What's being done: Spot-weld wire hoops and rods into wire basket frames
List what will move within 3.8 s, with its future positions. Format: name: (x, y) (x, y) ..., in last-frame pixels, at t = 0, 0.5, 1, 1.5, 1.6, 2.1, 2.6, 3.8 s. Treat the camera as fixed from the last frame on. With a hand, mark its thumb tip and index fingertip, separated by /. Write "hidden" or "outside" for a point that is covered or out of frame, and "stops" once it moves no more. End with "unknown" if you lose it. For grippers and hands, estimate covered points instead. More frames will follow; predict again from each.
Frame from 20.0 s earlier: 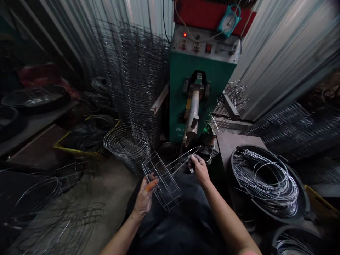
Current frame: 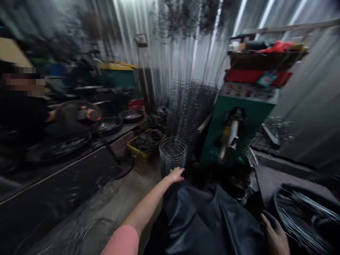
curved wire grid frame: hidden (184, 147) (218, 192) (226, 202) (222, 204) (228, 206) (230, 209) (214, 174)
bent wire hoop: hidden hidden hidden hidden hidden hidden outside (230, 169)
left hand: (184, 178)/(185, 168) (183, 137)/(179, 139) (213, 159)/(208, 160) (225, 199)/(220, 186) (230, 206)/(222, 190) (233, 201)/(223, 191) (234, 205)/(227, 199) (217, 166)/(213, 166)
right hand: (261, 214)/(261, 211) (245, 219)/(243, 217) (251, 211)/(239, 204) (241, 208)/(231, 209) (235, 206)/(227, 208) outside outside (237, 171)/(234, 171)

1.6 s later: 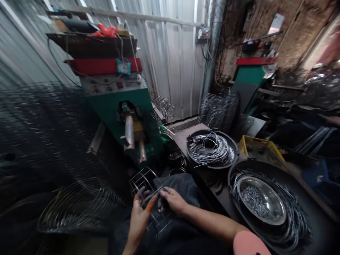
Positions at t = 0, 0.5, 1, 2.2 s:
curved wire grid frame: (150, 201) (158, 194) (161, 194) (133, 181)
bent wire hoop: hidden hidden (216, 137) (148, 160)
left hand: (154, 196)/(147, 187) (157, 187)/(151, 185) (160, 188)/(157, 188) (130, 171)/(130, 174)
right hand: (159, 191)/(158, 197) (212, 164)/(210, 162) (226, 146)/(220, 144) (153, 157)/(152, 158)

